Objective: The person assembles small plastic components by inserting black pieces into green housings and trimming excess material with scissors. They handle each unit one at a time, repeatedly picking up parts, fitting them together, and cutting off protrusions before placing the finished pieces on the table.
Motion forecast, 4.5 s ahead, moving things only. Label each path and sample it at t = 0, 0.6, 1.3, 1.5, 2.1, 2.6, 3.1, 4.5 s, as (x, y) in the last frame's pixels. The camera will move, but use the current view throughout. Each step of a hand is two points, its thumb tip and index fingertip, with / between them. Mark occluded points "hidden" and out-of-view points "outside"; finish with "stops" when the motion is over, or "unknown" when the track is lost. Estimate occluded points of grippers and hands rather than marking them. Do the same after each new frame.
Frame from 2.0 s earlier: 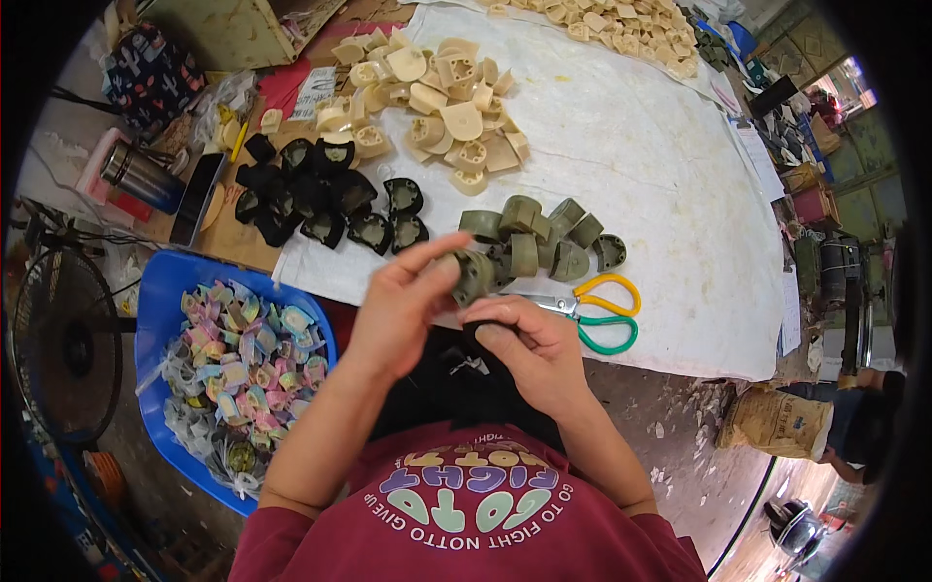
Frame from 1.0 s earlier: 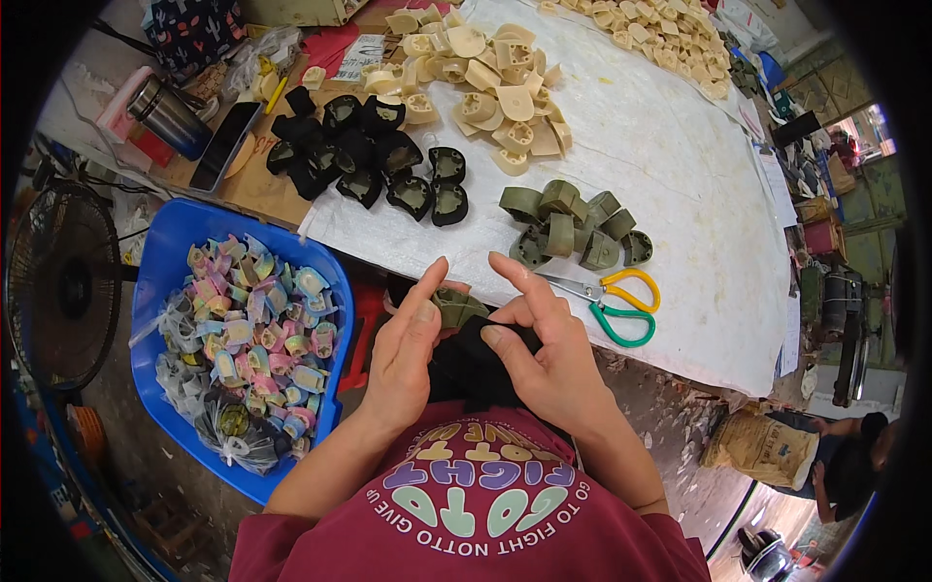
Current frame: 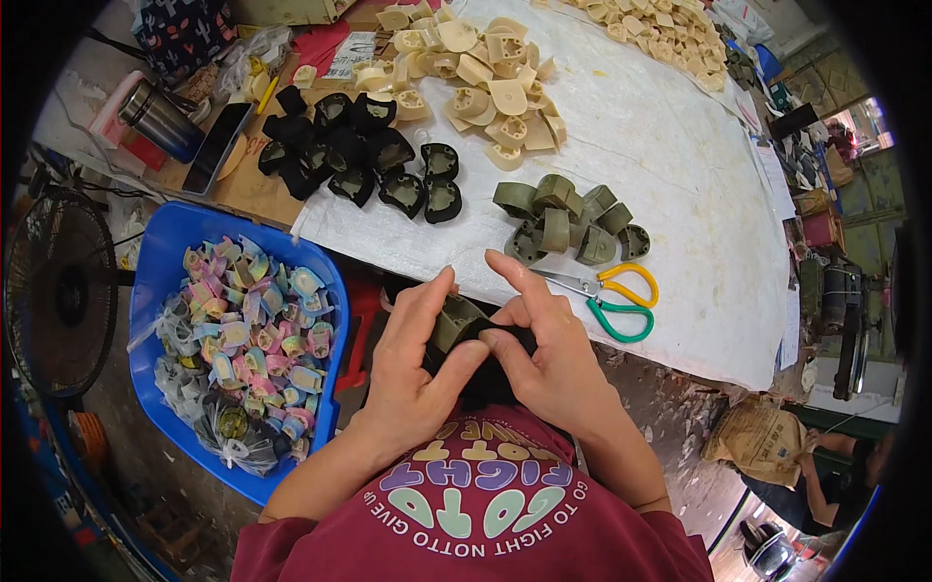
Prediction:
green plastic housing: (457, 320) (457, 319) (459, 318) (465, 322) (485, 341) (472, 329) (474, 334) (482, 354)
black fabric strip: (498, 338) (500, 316) (556, 344) (554, 327) (551, 310) (552, 307) (555, 346) (515, 344)
left hand: (465, 339)/(451, 277) (469, 350)/(430, 267) (466, 344)/(425, 270) (471, 354)/(434, 273) (490, 378)/(464, 283) (482, 367)/(465, 303) (480, 374)/(469, 308) (488, 390)/(486, 339)
right hand: (494, 342)/(495, 259) (475, 378)/(464, 319) (500, 356)/(505, 336) (515, 335)/(517, 312) (528, 332)/(510, 320) (514, 322)/(516, 301) (525, 346)/(527, 332) (512, 332)/(509, 317)

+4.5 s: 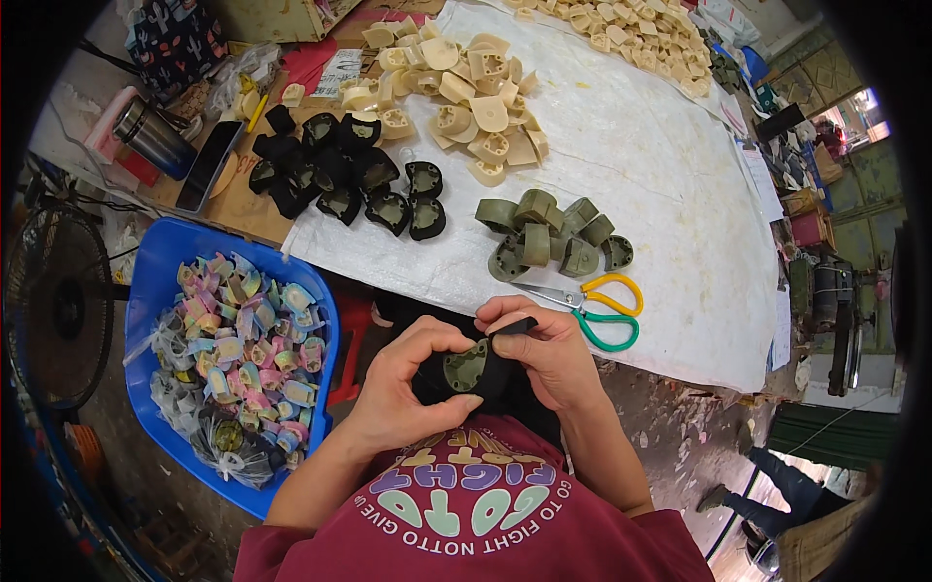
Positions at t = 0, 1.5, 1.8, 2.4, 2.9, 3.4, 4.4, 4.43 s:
green plastic housing: (466, 367) (468, 358) (456, 357) (431, 327) (421, 336) (409, 352) (425, 361) (433, 357)
black fabric strip: (498, 356) (482, 358) (473, 355) (436, 323) (426, 334) (417, 347) (428, 357) (436, 353)
scissors with yellow and green handles: (580, 301) (580, 301) (580, 301) (580, 302) (546, 368) (477, 361) (597, 320) (600, 317)
left hand: (473, 401)/(470, 352) (478, 386)/(478, 333) (477, 373)/(475, 339) (428, 329)/(437, 316) (422, 327)/(429, 319) (411, 351)/(418, 339) (423, 368)/(425, 337) (431, 371)/(429, 329)
right hand: (495, 345)/(492, 330) (491, 320)/(488, 337) (492, 350)/(498, 345) (624, 327)/(607, 293) (559, 427)/(557, 376) (496, 425)/(507, 361) (612, 348)/(617, 310) (615, 343)/(620, 306)

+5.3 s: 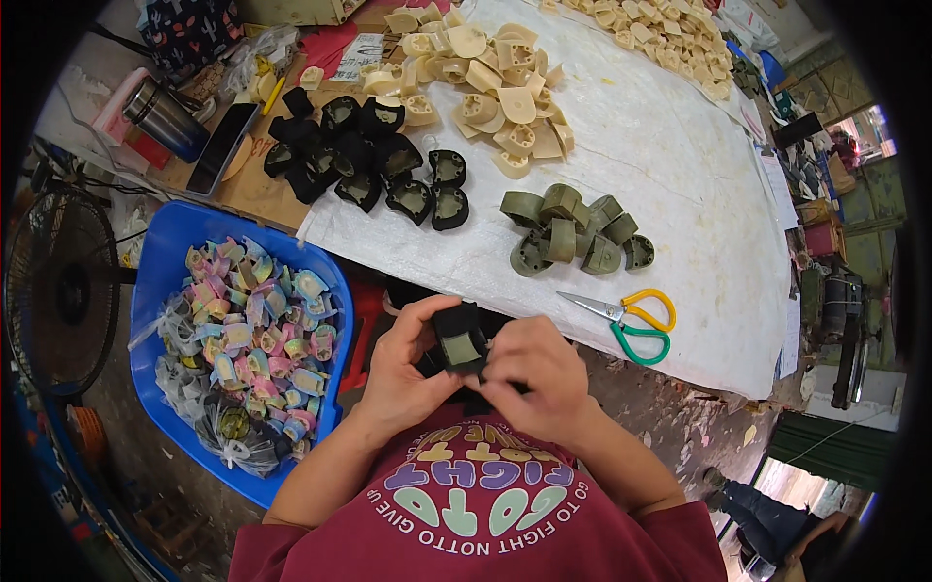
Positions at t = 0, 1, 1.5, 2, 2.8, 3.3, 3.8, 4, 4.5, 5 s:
green plastic housing: (459, 342) (455, 345) (459, 340) (460, 327) (471, 327) (475, 327) (480, 344) (481, 345) (479, 290) (468, 303)
black fabric strip: (457, 322) (456, 341) (462, 331) (462, 324) (471, 325) (475, 325) (472, 339) (470, 343) (480, 307) (465, 315)
left hand: (472, 369)/(462, 304) (467, 367)/(461, 312) (473, 364)/(462, 308) (459, 359)/(452, 308) (464, 355)/(456, 309) (469, 356)/(465, 313) (457, 350)/(462, 306) (451, 344)/(459, 306) (480, 333)/(462, 274) (458, 320)/(452, 272)
right hand: (475, 379)/(494, 364) (467, 365)/(478, 352) (461, 355)/(488, 346) (477, 356)/(492, 347) (489, 347)/(496, 338) (489, 343)/(498, 321) (487, 336)/(474, 304) (489, 336)/(479, 304) (502, 303)/(488, 266) (511, 285)/(463, 279)

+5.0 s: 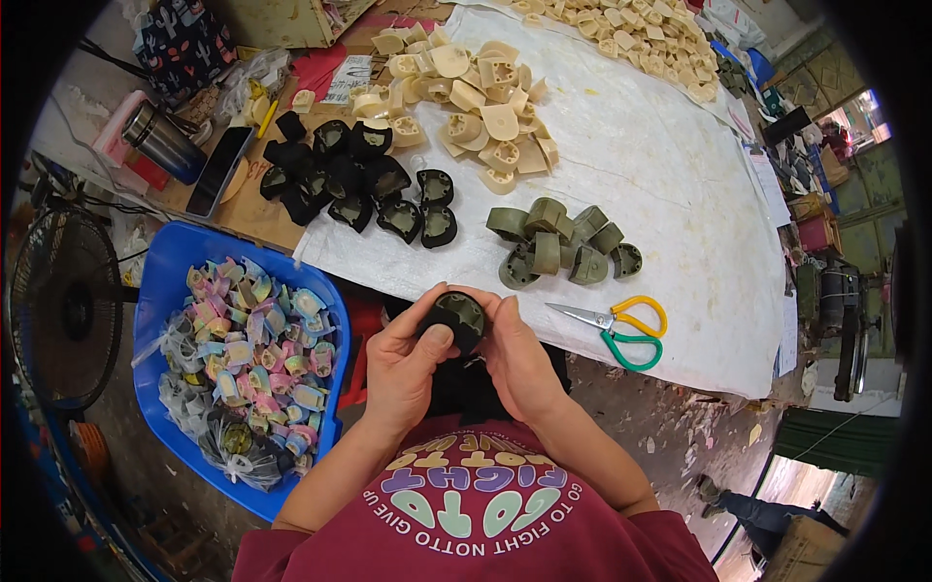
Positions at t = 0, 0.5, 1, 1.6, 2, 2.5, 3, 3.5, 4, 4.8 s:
green plastic housing: (457, 317) (460, 313) (453, 340) (462, 349) (464, 352) (467, 353) (451, 344) (431, 316) (452, 327) (454, 326)
black fabric strip: (454, 329) (459, 329) (433, 348) (441, 358) (442, 364) (454, 362) (427, 350) (420, 330) (436, 333) (434, 328)
left hand: (448, 333)/(442, 288) (428, 322)/(442, 281) (468, 376)/(450, 302) (465, 371)/(462, 315) (467, 370)/(460, 321) (462, 369)/(467, 328) (468, 379)/(447, 304) (425, 349)/(428, 273) (418, 345)/(433, 274) (436, 358)/(419, 281)
right hand: (498, 299)/(452, 295) (487, 326)/(482, 293) (495, 356)/(500, 329) (492, 348)/(490, 344) (486, 342)/(477, 345) (486, 343)/(482, 344) (482, 335)/(467, 350) (484, 320)/(476, 328) (454, 322)/(433, 299) (448, 327)/(436, 295)

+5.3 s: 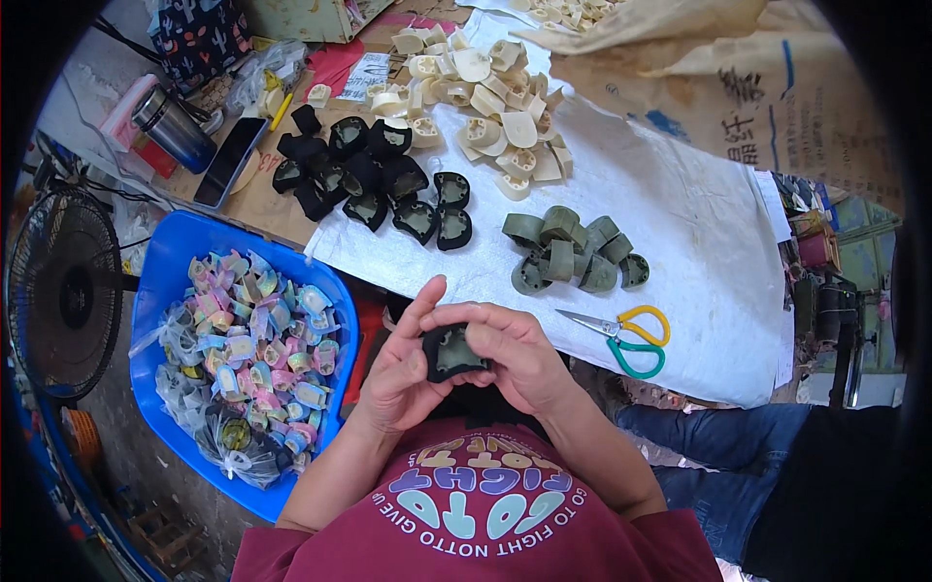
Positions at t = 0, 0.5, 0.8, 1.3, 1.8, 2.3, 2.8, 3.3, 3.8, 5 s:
green plastic housing: (456, 351) (439, 313) (475, 309) (451, 329) (433, 343) (410, 326) (268, 215) (292, 195) stops
black fabric strip: (437, 355) (438, 310) (461, 312) (453, 347) (441, 345) (417, 319) (270, 214) (294, 201) stops
left hand: (414, 355)/(433, 277) (440, 322)/(432, 281) (479, 368)/(445, 290) (404, 348)/(425, 263) (404, 342)/(393, 267) (379, 302)/(384, 256) (257, 211)/(256, 189) (269, 210)/(263, 193) (283, 246)/(260, 221) (438, 371)/(435, 363)
right hand: (474, 334)/(437, 317) (458, 336)/(447, 303) (481, 294)/(469, 275) (426, 377)/(425, 289) (414, 359)/(396, 308) (426, 316)/(395, 287) (454, 306)/(441, 286) (487, 338)/(482, 319) (487, 378)/(493, 369) (596, 420)/(591, 412)

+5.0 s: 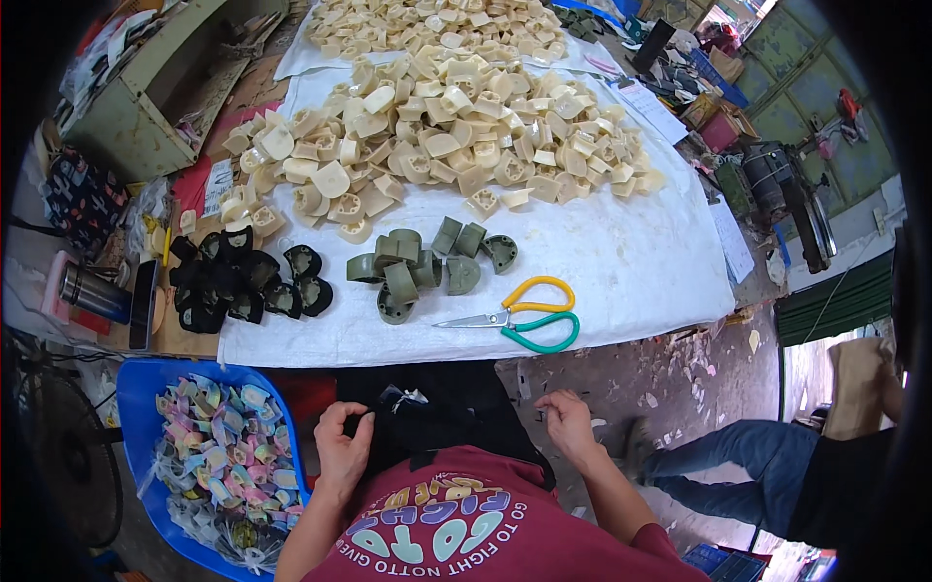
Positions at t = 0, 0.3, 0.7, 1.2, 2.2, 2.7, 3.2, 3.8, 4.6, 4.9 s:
black fabric strip: hidden hidden (376, 408) (386, 412) (398, 396) (395, 388) (381, 394) (400, 417) (408, 437) (451, 423)
left hand: (369, 419)/(363, 414) (361, 416)/(357, 408) (365, 412)/(364, 405) (362, 403)/(354, 395) (387, 401)/(392, 405) (373, 392)/(376, 389) (340, 390)/(342, 388) (354, 419)/(349, 405) (357, 443)/(349, 437) (406, 438)/(404, 436)
right hand: (551, 403)/(542, 398) (524, 253)/(515, 236) (468, 335)/(454, 312) (403, 420)/(404, 420) (410, 413)/(410, 407) (410, 398)/(410, 382) (417, 404)/(407, 374) (445, 412)/(433, 394) (459, 394)/(466, 384) (479, 386)/(472, 382)

